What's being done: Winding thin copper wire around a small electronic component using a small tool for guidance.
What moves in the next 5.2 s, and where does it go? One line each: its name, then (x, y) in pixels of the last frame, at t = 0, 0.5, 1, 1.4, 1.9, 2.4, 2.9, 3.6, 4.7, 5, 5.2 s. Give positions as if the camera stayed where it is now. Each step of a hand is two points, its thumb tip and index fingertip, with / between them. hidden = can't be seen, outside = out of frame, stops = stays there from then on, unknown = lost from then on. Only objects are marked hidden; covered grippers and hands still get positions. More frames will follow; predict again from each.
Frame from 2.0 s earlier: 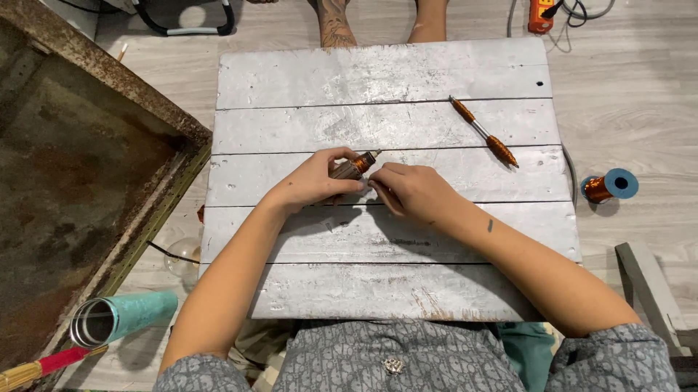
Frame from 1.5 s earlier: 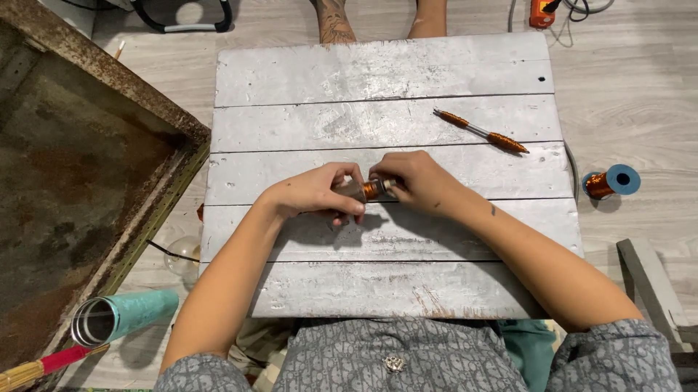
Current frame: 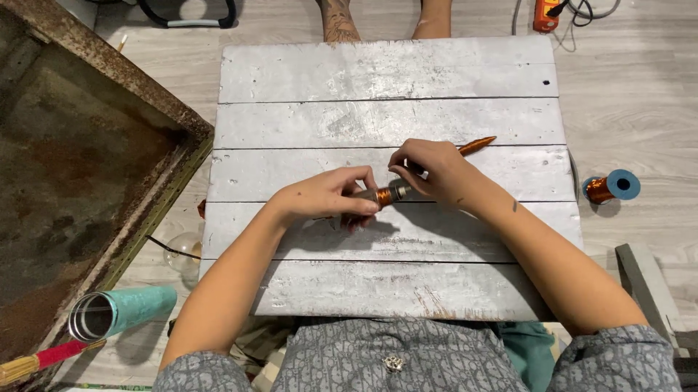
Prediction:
motor armature with copper windings: (364, 199) (360, 167) (361, 165) (364, 209) (352, 168) (353, 156) (327, 137) (291, 127) (286, 116) (305, 119) (336, 139)
thin metal rod tool wrapped in copper wire: (450, 155) (444, 157) (428, 161) (432, 159) (451, 165) (437, 166) (432, 156) (452, 135) (491, 122) (495, 126) (513, 130)
left hand: (378, 211)/(373, 203) (374, 176)/(361, 164) (378, 174)/(367, 157) (376, 222)/(372, 208) (367, 175)/(367, 158) (371, 148)/(371, 161) (334, 120)/(341, 132) (286, 94)/(300, 106) (275, 88)/(293, 99) (306, 98)/(317, 108) (361, 139)/(362, 132)
right hand: (397, 165)/(395, 164) (391, 172)/(391, 167) (395, 165)/(389, 162) (399, 162)/(394, 154) (397, 165)/(391, 168) (394, 161)/(398, 165) (407, 153)/(397, 132) (425, 134)/(429, 121) (476, 109)/(488, 112) (478, 111)/(483, 113) (485, 106)/(482, 75)

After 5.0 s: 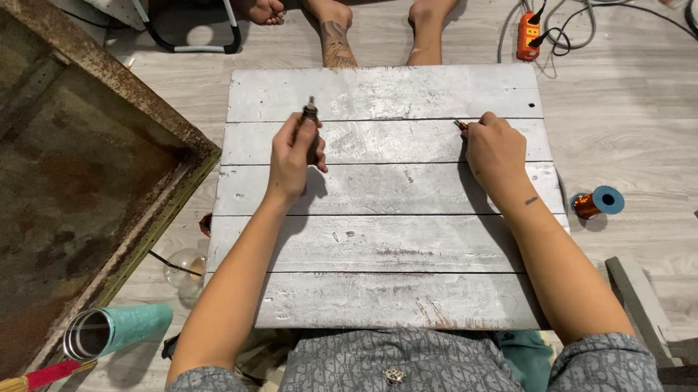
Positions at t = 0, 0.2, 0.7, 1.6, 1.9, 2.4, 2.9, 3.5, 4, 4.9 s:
motor armature with copper windings: (310, 137) (339, 156) (366, 168) (382, 182) (386, 180) (387, 198) (386, 196) (383, 189) stops
thin metal rod tool wrapped in copper wire: (485, 145) (519, 146) stops
left hand: (312, 118)/(321, 128) (362, 155)/(363, 150) (392, 168)/(385, 162) (400, 182)/(388, 196) (401, 181)/(391, 196) (403, 210)/(396, 216) (403, 206)/(394, 212) (402, 193)/(399, 201) (401, 188)/(395, 204) (396, 187)/(389, 203)
right hand: (470, 132)/(474, 134) (475, 127)/(472, 99) (407, 170)/(396, 186) (414, 190)/(408, 187) (424, 190)/(411, 190) (425, 193)/(423, 202) (415, 187)/(416, 185) (413, 193)/(421, 196) (416, 195)/(422, 193) (415, 194)/(413, 191)

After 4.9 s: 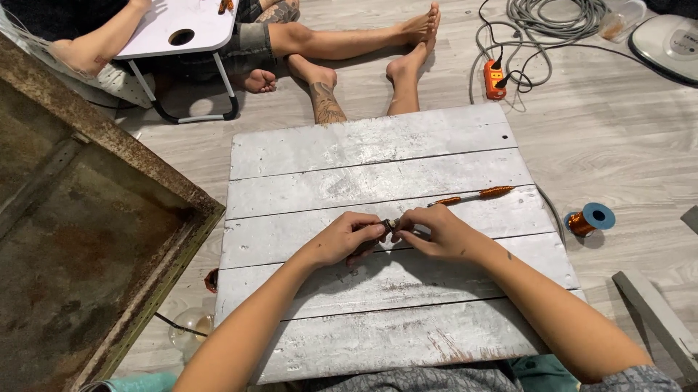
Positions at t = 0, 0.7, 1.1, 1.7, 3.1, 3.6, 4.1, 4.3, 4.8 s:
motor armature with copper windings: (371, 234) (375, 239) (373, 236) (372, 226) (366, 230) (337, 209) (310, 198) (315, 199) (325, 201)
thin metal rod tool wrapped in copper wire: (470, 197) (470, 197) (470, 197) (470, 197) (431, 208) (457, 187) (471, 181) (471, 180) (469, 187)
left hand: (383, 230)/(378, 246) (393, 242)/(384, 255) (392, 237)/(389, 240) (392, 221)/(393, 224) (372, 202)/(378, 221) (329, 177)/(345, 192) (292, 168)/(312, 178) (301, 169)/(319, 179) (313, 172)/(331, 183)
right hand: (401, 235)/(399, 233) (403, 231)/(402, 229) (401, 231)/(402, 231) (402, 225)/(399, 223) (415, 215)/(415, 205) (443, 187)/(439, 183) (454, 174)/(452, 163) (456, 175)/(457, 169) (451, 178)/(449, 175)

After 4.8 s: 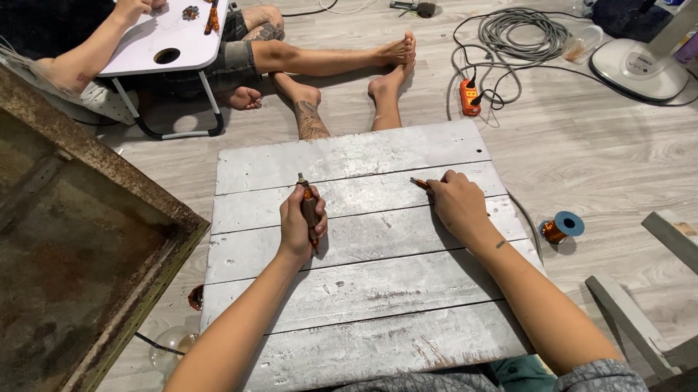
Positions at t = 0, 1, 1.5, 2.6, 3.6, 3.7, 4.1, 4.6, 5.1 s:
motor armature with copper windings: (310, 212) (352, 239) (353, 246) (362, 258) (370, 265) (361, 254) (353, 247) stops
thin metal rod tool wrapped in copper wire: (447, 196) (416, 224) stops
left hand: (298, 185)/(315, 195) (357, 216)/(365, 234) (363, 224)/(368, 245) (376, 233)/(372, 261) (389, 267)/(374, 287) (381, 252)/(372, 271) (367, 239)/(359, 256) (356, 225)/(360, 243) (363, 229)/(362, 250)
right hand: (431, 188)/(429, 185) (375, 231)/(376, 234) (380, 230)/(380, 235) (387, 237)/(380, 238) (385, 246)/(389, 246) (383, 249)/(387, 249) (381, 247)/(383, 247) stops

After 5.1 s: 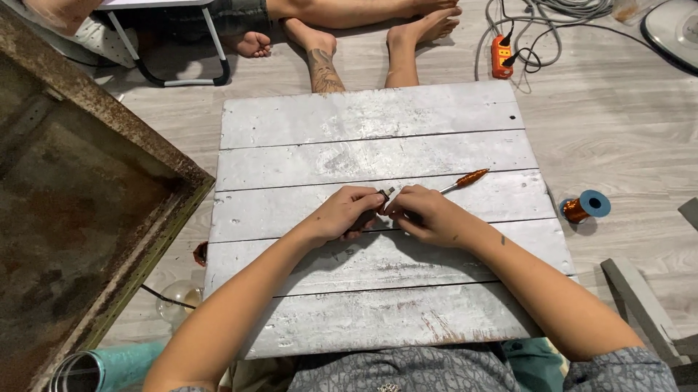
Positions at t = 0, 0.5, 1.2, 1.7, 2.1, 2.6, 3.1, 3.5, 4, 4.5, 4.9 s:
motor armature with copper windings: (365, 215) (368, 214) (370, 229) (370, 221) (368, 220) (369, 228) (368, 220) (364, 209) (359, 204) (336, 191) (284, 160)
thin metal rod tool wrapped in copper wire: (447, 189) (447, 189) (447, 189) (447, 189) (447, 189) (447, 189) (447, 189) (447, 189) (439, 203) (434, 205) (450, 193)
left hand: (382, 196)/(379, 219) (382, 198)/(379, 218) (387, 231)/(386, 240) (388, 222)/(381, 239) (386, 225)/(384, 236) (382, 209)/(387, 231) (388, 206)/(379, 228) (383, 195)/(374, 214) (376, 181)/(373, 203) (333, 159)/(345, 173) (264, 131)/(284, 142)
right hand: (397, 220)/(395, 216) (394, 216)/(395, 218) (396, 213)/(394, 214) (394, 209)/(394, 209) (394, 209)/(393, 211) (394, 215)/(396, 216) (391, 216)/(395, 213) (393, 214)/(389, 200) (402, 202)/(387, 189) (404, 194)/(394, 184) (419, 181)/(410, 172)

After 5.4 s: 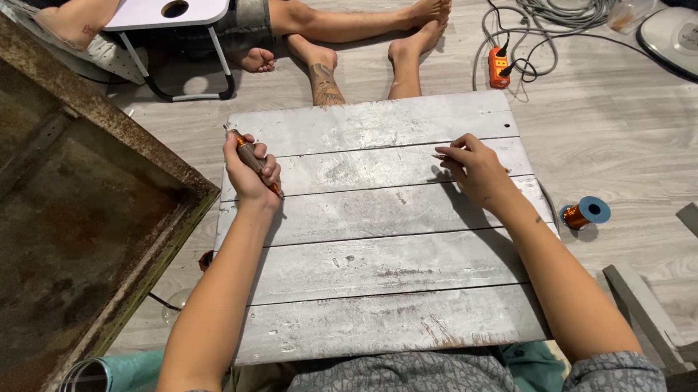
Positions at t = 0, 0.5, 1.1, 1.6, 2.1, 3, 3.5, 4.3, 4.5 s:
motor armature with copper windings: (252, 159) (265, 159) (350, 198) (367, 248) (359, 221) (361, 226) (355, 212) (364, 229) (364, 224)
thin metal rod tool wrapped in copper wire: (472, 164) (474, 164) (468, 148) stops
left hand: (225, 133)/(245, 140) (243, 130)/(262, 142) (372, 193)/(358, 215) (394, 256)/(364, 264) (378, 227)/(356, 235) (379, 238)/(364, 238) (371, 221)/(362, 216) (380, 239)/(372, 237) (381, 233)/(378, 223)
right hand: (444, 161)/(438, 150) (446, 165)/(439, 155) (381, 232)/(376, 239) (397, 223)/(392, 226) (395, 232)/(384, 227) (389, 214)/(392, 215) (386, 222)/(386, 221) (386, 215)/(390, 216) (387, 217)/(389, 214)

